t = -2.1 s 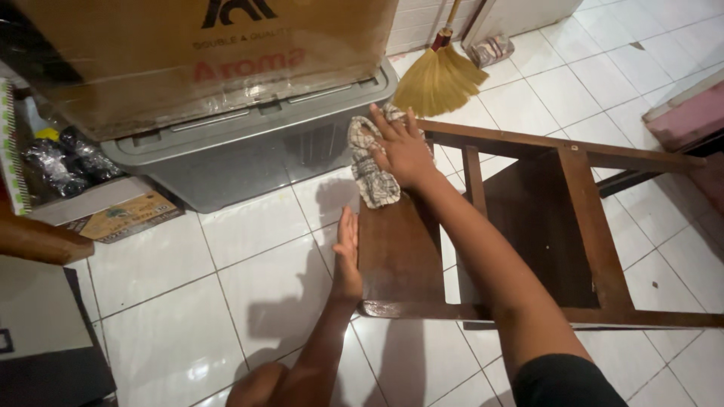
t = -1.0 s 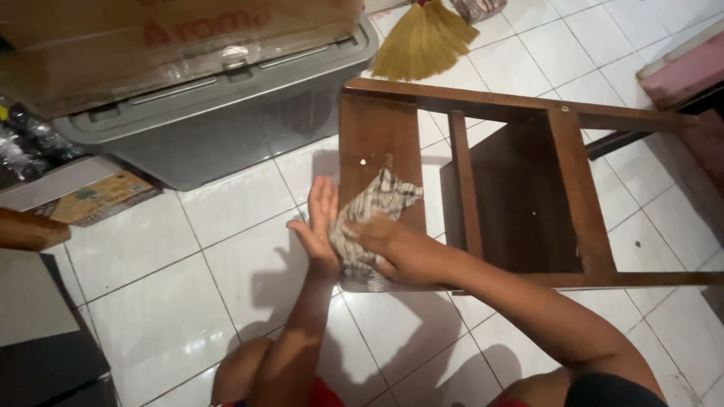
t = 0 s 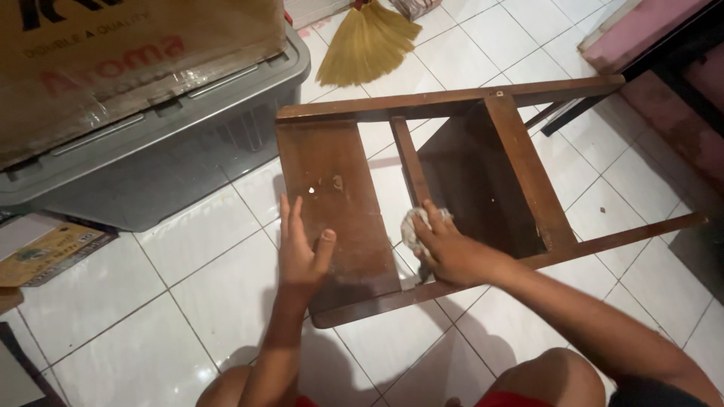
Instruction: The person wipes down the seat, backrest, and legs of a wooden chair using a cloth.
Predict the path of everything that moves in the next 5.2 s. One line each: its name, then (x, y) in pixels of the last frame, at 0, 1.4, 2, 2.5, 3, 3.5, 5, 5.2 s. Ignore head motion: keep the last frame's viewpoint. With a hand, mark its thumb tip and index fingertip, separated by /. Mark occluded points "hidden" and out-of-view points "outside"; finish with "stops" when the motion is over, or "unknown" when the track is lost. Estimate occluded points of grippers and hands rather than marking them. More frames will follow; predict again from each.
brown wooden chair: (469, 187) (458, 194) (455, 199) (494, 204) (507, 197) (506, 181) (523, 181) (513, 181)
checkered cleaning cloth: (421, 232) (378, 270) (381, 286) (492, 314) (577, 256) (609, 279) (375, 256) (436, 246)
left hand: (330, 231)/(296, 197) (285, 237)/(291, 198) (290, 210)/(274, 190) (328, 220)/(323, 202) (429, 344)/(411, 329) (552, 333)/(548, 298) (274, 254)/(296, 195) (275, 257)/(309, 198)
right hand: (417, 253)/(414, 214) (381, 293)/(368, 278) (364, 318)/(365, 301) (496, 334)/(498, 328) (586, 270)/(585, 258) (630, 271)/(631, 265) (342, 282)/(341, 256) (415, 264)/(414, 239)

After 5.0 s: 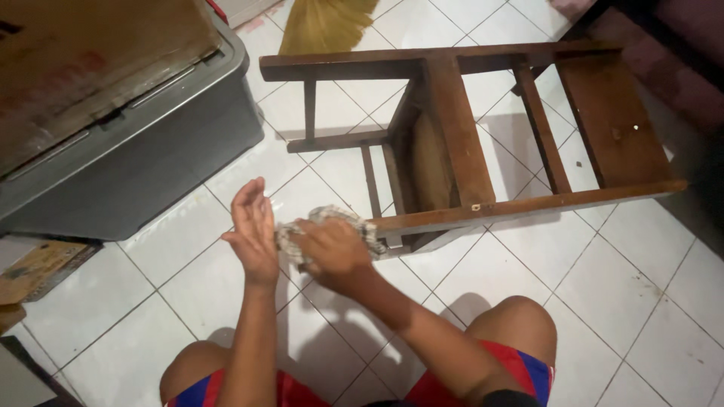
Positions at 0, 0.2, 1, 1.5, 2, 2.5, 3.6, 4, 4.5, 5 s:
brown wooden chair: (464, 141) (450, 142) (423, 151) (460, 146) (450, 150) (448, 151) (450, 154) (450, 148) (467, 146) (493, 153)
checkered cleaning cloth: (328, 233) (393, 218) (285, 234) (405, 227) (570, 210) (508, 219) (524, 212) (609, 196) (673, 234) (581, 319)
left hand: (220, 238)/(249, 184) (221, 240)/(262, 185) (168, 263)/(210, 192) (357, 232)/(362, 177) (411, 225)/(380, 178) (420, 229)/(385, 180) (406, 232)/(379, 183) (402, 232)/(376, 185) (392, 206)/(372, 157) (371, 109)/(358, 82)
right hand: (300, 261)/(292, 235) (376, 238)/(370, 214) (253, 254)/(244, 241) (396, 243)/(386, 229) (574, 214)/(577, 198) (492, 232)/(496, 217) (497, 223)/(503, 205) (598, 196)/(607, 186) (683, 232)/(686, 229) (550, 321)/(562, 312)

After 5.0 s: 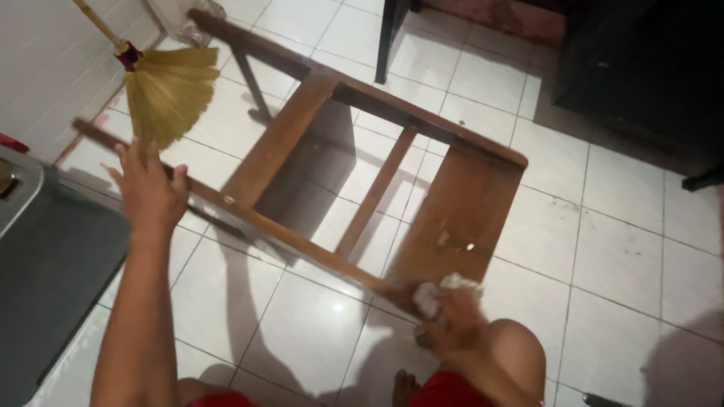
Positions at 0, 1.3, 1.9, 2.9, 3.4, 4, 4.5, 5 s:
brown wooden chair: (317, 170) (304, 160) (296, 156) (298, 163) (282, 167) (253, 193) (272, 180) (299, 162)
checkered cleaning cloth: (445, 297) (369, 278) (379, 193) (343, 249) (341, 244) (343, 257) (420, 189) (429, 165)
left hand: (188, 168)/(160, 146) (275, 174)/(235, 142) (280, 176)/(234, 144) (257, 241)/(213, 203) (272, 254)/(233, 228) (242, 286)/(210, 250) (259, 235)/(228, 196) (287, 190)/(259, 164)
right hand: (421, 311)/(427, 299) (351, 274)/(329, 257) (358, 182)/(358, 185) (287, 274)/(298, 252) (286, 266)/(306, 259) (293, 243)/(320, 229) (380, 138)/(395, 146) (392, 117)/(404, 131)

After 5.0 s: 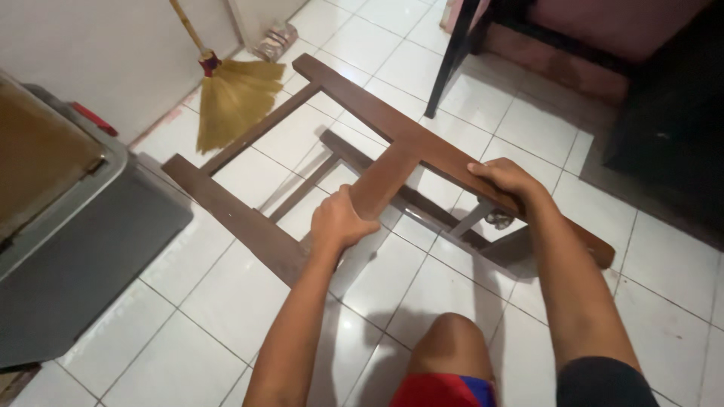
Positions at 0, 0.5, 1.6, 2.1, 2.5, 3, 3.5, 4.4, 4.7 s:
brown wooden chair: (379, 198) (375, 199) (380, 207) (378, 202) (381, 197) (381, 195) (369, 185) (386, 195) (389, 199)
checkered cleaning cloth: (499, 217) (486, 222) (455, 178) (472, 191) (548, 234) (409, 141) (333, 102) (413, 153) (423, 159)
left hand: (373, 224)/(349, 197) (376, 226)/(352, 199) (385, 237)/(376, 191) (383, 237)/(372, 192) (388, 236)/(379, 190) (389, 231)/(385, 186) (395, 223)/(397, 189) (389, 227)/(388, 184) (392, 191)/(381, 164)
right hand: (469, 168)/(476, 181) (456, 177)/(461, 191) (444, 162)/(449, 165) (468, 186)/(461, 174) (546, 220)/(553, 219) (393, 137)/(398, 123) (317, 83)/(319, 67) (414, 149)/(412, 130) (423, 151)/(429, 136)

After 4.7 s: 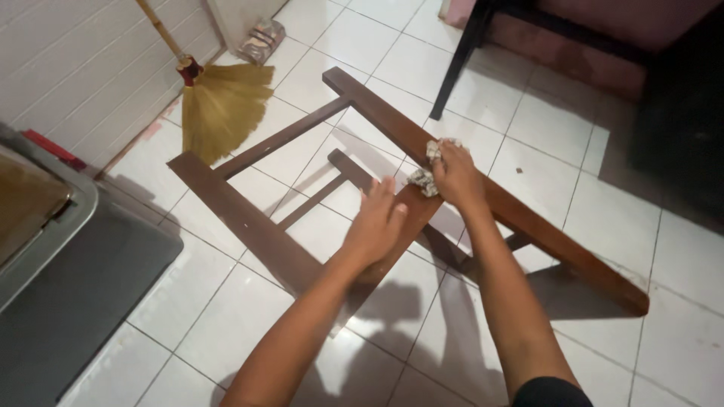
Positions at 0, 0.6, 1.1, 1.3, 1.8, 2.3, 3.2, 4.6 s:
brown wooden chair: (402, 215) (396, 209) (394, 214) (381, 221) (368, 206) (367, 205) (359, 214) (398, 206)
checkered cleaning cloth: (434, 167) (386, 213) (375, 230) (427, 171) (340, 261) (232, 211) (249, 241) (414, 307)
left hand: (404, 207)/(391, 177) (300, 213)/(292, 218) (301, 216)/(292, 218) (300, 216)/(293, 222) (285, 203)/(276, 180) (122, 152)/(165, 142) (151, 168)/(130, 152) (228, 153)/(225, 141)
right hand: (435, 159)/(440, 142) (377, 231)/(386, 195) (374, 232)/(376, 201) (421, 164)/(424, 167) (349, 281)/(339, 243) (236, 235)/(219, 201) (279, 275)/(234, 241) (418, 330)/(416, 290)

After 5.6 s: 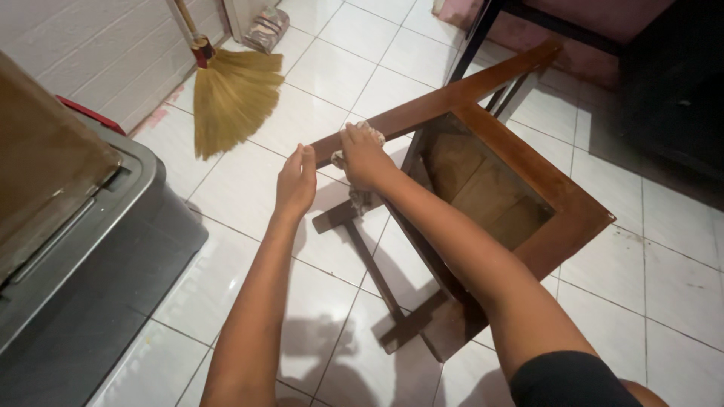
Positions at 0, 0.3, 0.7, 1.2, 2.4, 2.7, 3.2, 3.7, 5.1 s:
brown wooden chair: (464, 187) (463, 187) (461, 187) (469, 187) (475, 205) (478, 210) (519, 260) (464, 230) (419, 150)
checkered cleaning cloth: (356, 162) (379, 205) (433, 280) (507, 245) (553, 261) (556, 261) (585, 256) (530, 131) (433, 61)
left hand: (309, 147)/(301, 145) (321, 152)/(299, 143) (322, 153)/(300, 144) (367, 180)/(340, 150) (446, 320)/(453, 284) (435, 332)/(451, 277) (384, 307)/(419, 243) (383, 233)/(381, 181) (397, 262)/(375, 252)
right hand: (342, 161)/(346, 130) (386, 229)/(376, 168) (443, 291)/(435, 239) (520, 256)/(511, 223) (502, 275)/(524, 251) (505, 275)/(528, 250) (523, 279)/(609, 252) (480, 166)/(558, 112) (416, 91)/(445, 34)

